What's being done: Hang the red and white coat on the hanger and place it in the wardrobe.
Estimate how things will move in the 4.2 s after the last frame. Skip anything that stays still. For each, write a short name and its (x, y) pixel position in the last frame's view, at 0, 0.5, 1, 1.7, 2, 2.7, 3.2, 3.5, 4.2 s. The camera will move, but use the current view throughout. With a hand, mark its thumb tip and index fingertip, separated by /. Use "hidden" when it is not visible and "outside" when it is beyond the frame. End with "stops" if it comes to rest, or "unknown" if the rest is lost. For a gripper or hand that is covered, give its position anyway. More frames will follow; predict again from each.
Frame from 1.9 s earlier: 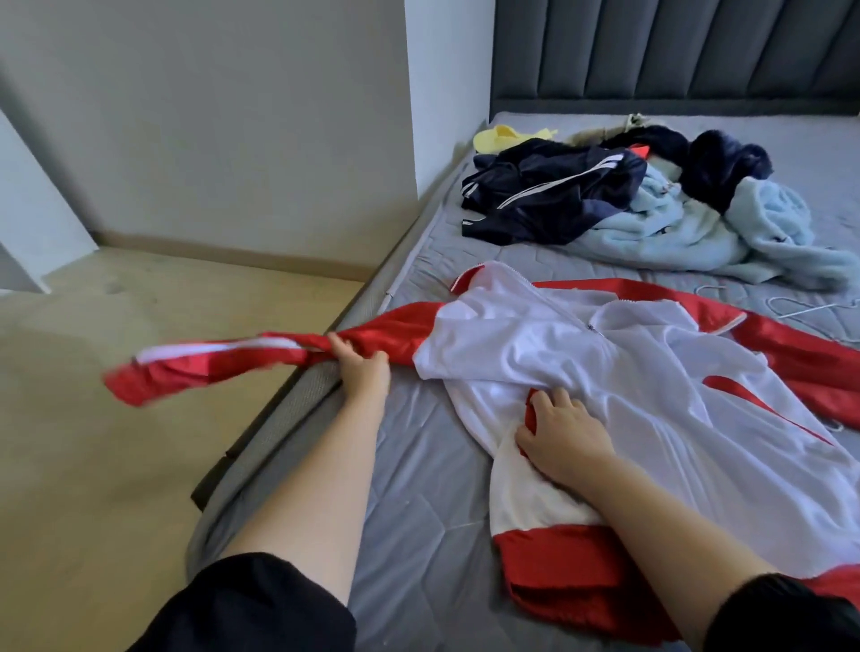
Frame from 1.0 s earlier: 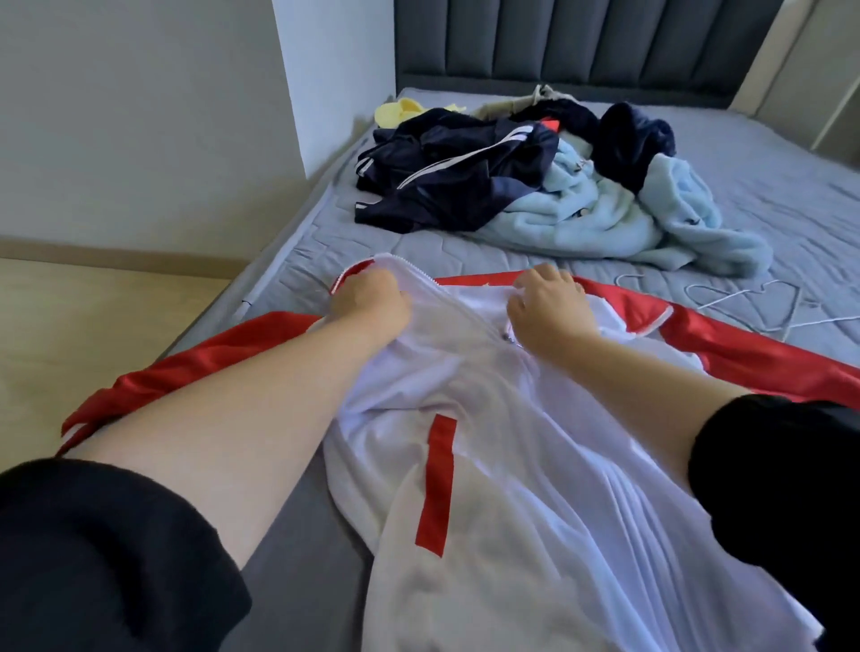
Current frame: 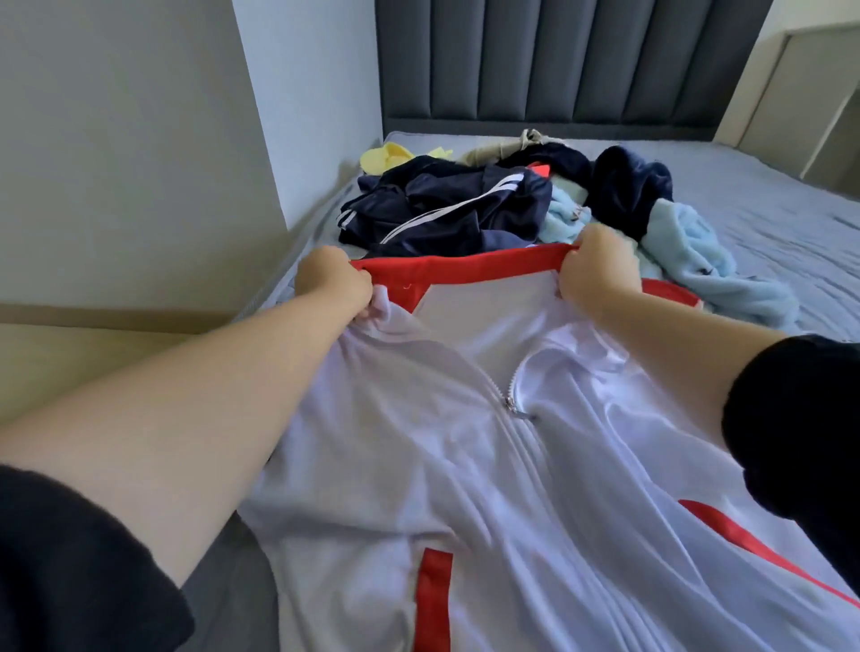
red and white zip jacket: (537, 464) (533, 463) (560, 553) (550, 602) outside outside outside (574, 644) (584, 637)
left hand: (353, 280)/(363, 282) (460, 402)/(444, 348) (326, 625)/(321, 565) (243, 599)/(222, 617) outside outside outside outside outside/(678, 584)
right hand: (587, 251)/(582, 249) (541, 361)/(550, 321) (518, 613)/(525, 541) outside outside outside outside outside outside

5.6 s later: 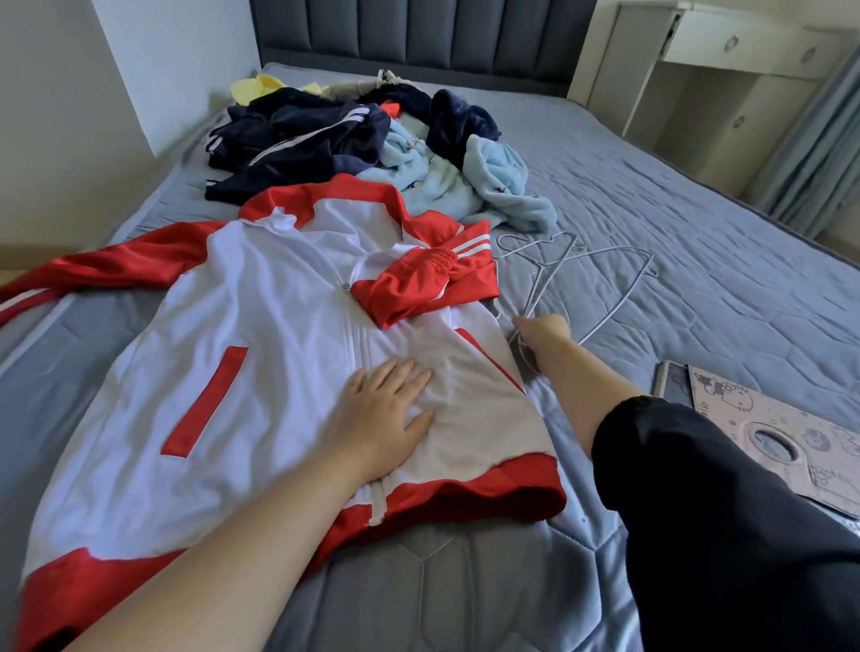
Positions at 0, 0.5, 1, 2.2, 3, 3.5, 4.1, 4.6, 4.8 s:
red and white zip jacket: (343, 350) (343, 350) (343, 350) (351, 351) (356, 374) stops
white wire hanger: (537, 282) (535, 296) (492, 226) (352, 344) (340, 351) (404, 320) (425, 286) stops
left hand: (432, 403)/(429, 356) (430, 401)/(428, 357) (389, 333)/(404, 328) (352, 378)/(373, 352) (251, 328)/(278, 312) (320, 358)/(345, 347) (299, 282)/(299, 231) (297, 239)/(294, 257) (267, 253)/(255, 266)
right hand: (514, 321)/(522, 334) (566, 320)/(574, 320) (493, 279)/(494, 279) (611, 318)/(670, 280) (343, 399)/(365, 317) (413, 333)/(421, 297) (440, 315)/(456, 285) stops

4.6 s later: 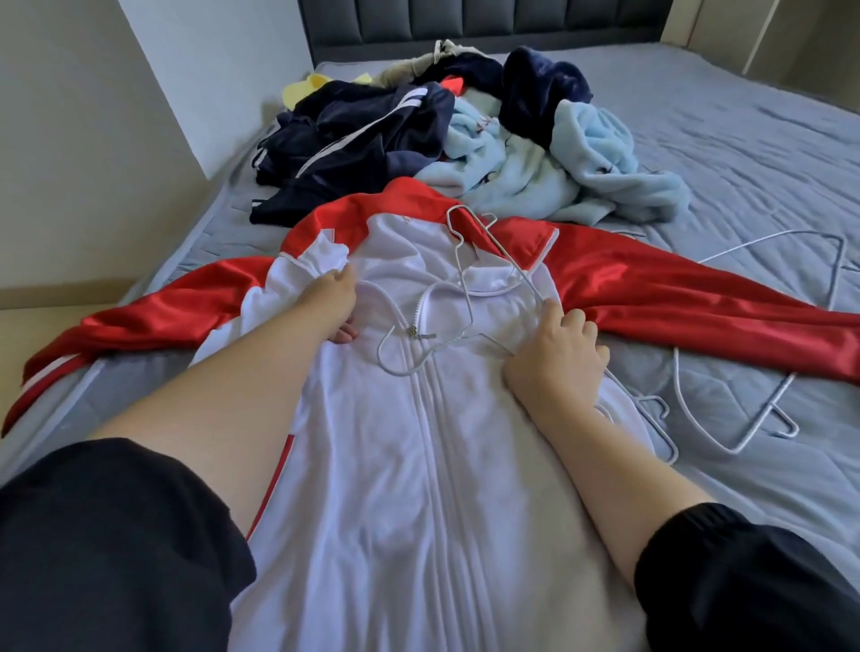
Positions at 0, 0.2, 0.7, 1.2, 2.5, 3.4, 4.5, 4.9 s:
red and white zip jacket: (430, 423) (433, 426) (430, 450) (395, 499) (375, 502) (399, 482) (381, 510) (374, 517)
white wire hanger: (517, 323) (515, 323) (373, 331) (386, 339) (104, 312) (143, 325) (97, 300) (138, 210)
left hand: (348, 266)/(347, 285) (314, 287)/(303, 301) (274, 329)/(247, 276) (272, 379)/(297, 283) (164, 304)/(183, 285) (164, 321)/(180, 327) (183, 299)/(204, 301) (208, 238)/(234, 241)
right hand: (531, 358)/(550, 311) (531, 357)/(549, 308) (485, 355)/(438, 352) (445, 354)/(410, 362) (472, 244)/(534, 182) (462, 343)/(459, 324) (370, 215)/(358, 185) (361, 242)/(377, 257)

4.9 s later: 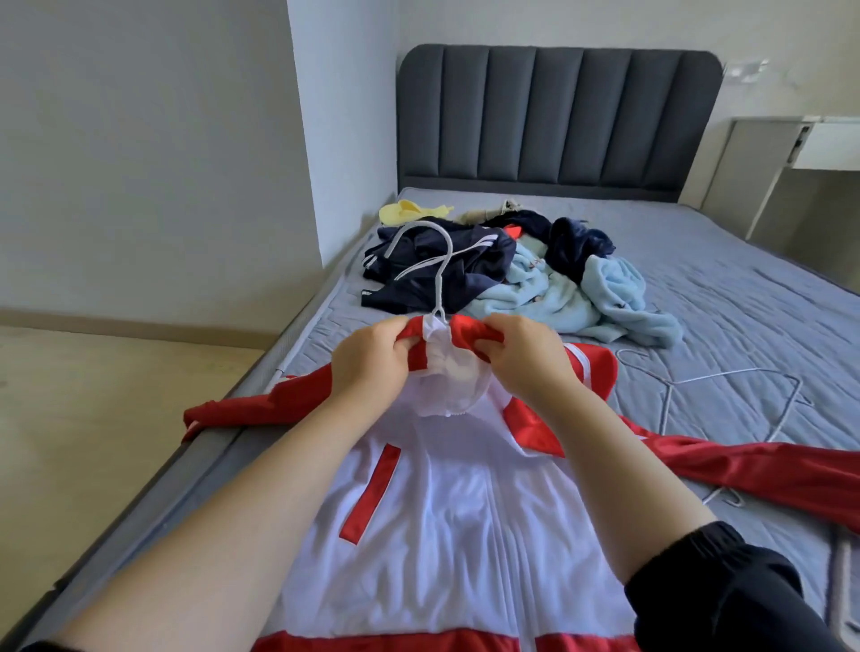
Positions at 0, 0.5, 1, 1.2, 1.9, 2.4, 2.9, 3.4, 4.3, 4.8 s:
red and white zip jacket: (470, 484) (499, 203) outside outside (538, 356) (501, 461) (494, 473) (499, 463) (503, 478) (531, 488)
white wire hanger: (439, 323) outside outside hidden (550, 101) (519, 316) stops
left hand: (406, 324)/(411, 326) outside unknown
right hand: (478, 337)/(486, 345) outside unknown

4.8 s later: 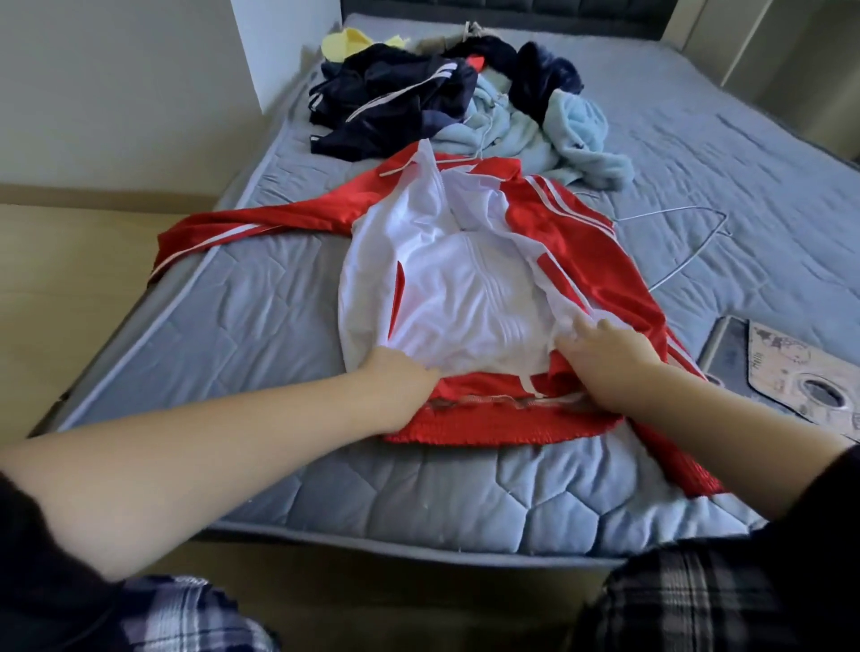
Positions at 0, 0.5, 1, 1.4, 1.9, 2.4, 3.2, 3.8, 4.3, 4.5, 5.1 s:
red and white zip jacket: (477, 296) (464, 309) (466, 306) (469, 307) (469, 311) (472, 296) (469, 304) (464, 301) (461, 307) (461, 321) (462, 323)
left hand: (404, 389)/(422, 373) (311, 429)/(299, 432) (583, 462)/(575, 408) (610, 420)/(621, 406) (542, 425)/(525, 422) (485, 401)/(492, 394) (456, 456)/(472, 406) (380, 390)/(396, 380) (402, 418)/(401, 410) (344, 442)/(352, 440) (437, 297)/(437, 281)
right hand: (582, 357)/(560, 328) (626, 418)/(601, 423) (625, 386)/(653, 364) (783, 280)/(812, 230) (571, 373)/(599, 381) (587, 400)/(579, 400) (500, 441)/(517, 401) (546, 414)/(545, 417) (509, 419)/(511, 397) (526, 482)/(528, 449) (474, 279)/(471, 277)

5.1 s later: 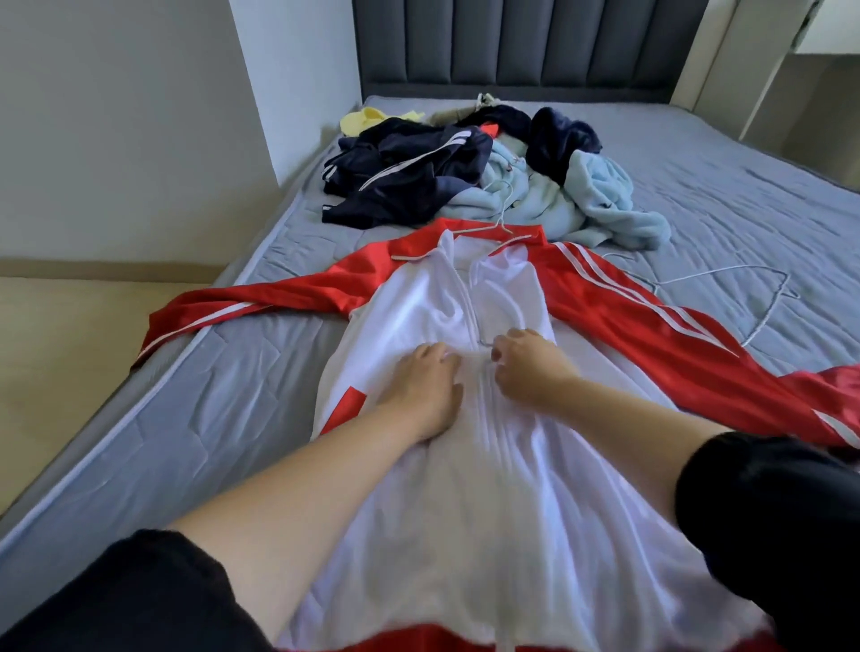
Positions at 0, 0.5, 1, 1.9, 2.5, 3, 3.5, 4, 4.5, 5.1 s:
red and white zip jacket: (486, 410) (479, 383) (485, 377) (489, 371) (487, 361) (493, 335) (497, 347) (498, 347) (479, 290) hidden
white wire hanger: (499, 227) (499, 227) (499, 227) (499, 227) (499, 227) (499, 227) (499, 227) (508, 211) (476, 138) hidden
left hand: (456, 379)/(456, 358) (441, 321)/(443, 316) (462, 332)/(440, 346) (494, 353)/(451, 360) (481, 304)/(443, 276) (485, 290)/(451, 254) (489, 291)/(456, 257) (491, 296)/(468, 257) (434, 247)/(432, 199) unknown
right hand: (500, 358)/(495, 353) (472, 348)/(482, 339) (490, 342)/(499, 345) (493, 278)/(496, 281) (507, 267)/(498, 272) (516, 229)/(505, 235) (521, 216)/(528, 206) (519, 247)/(522, 247) (493, 162)/(502, 170) unknown

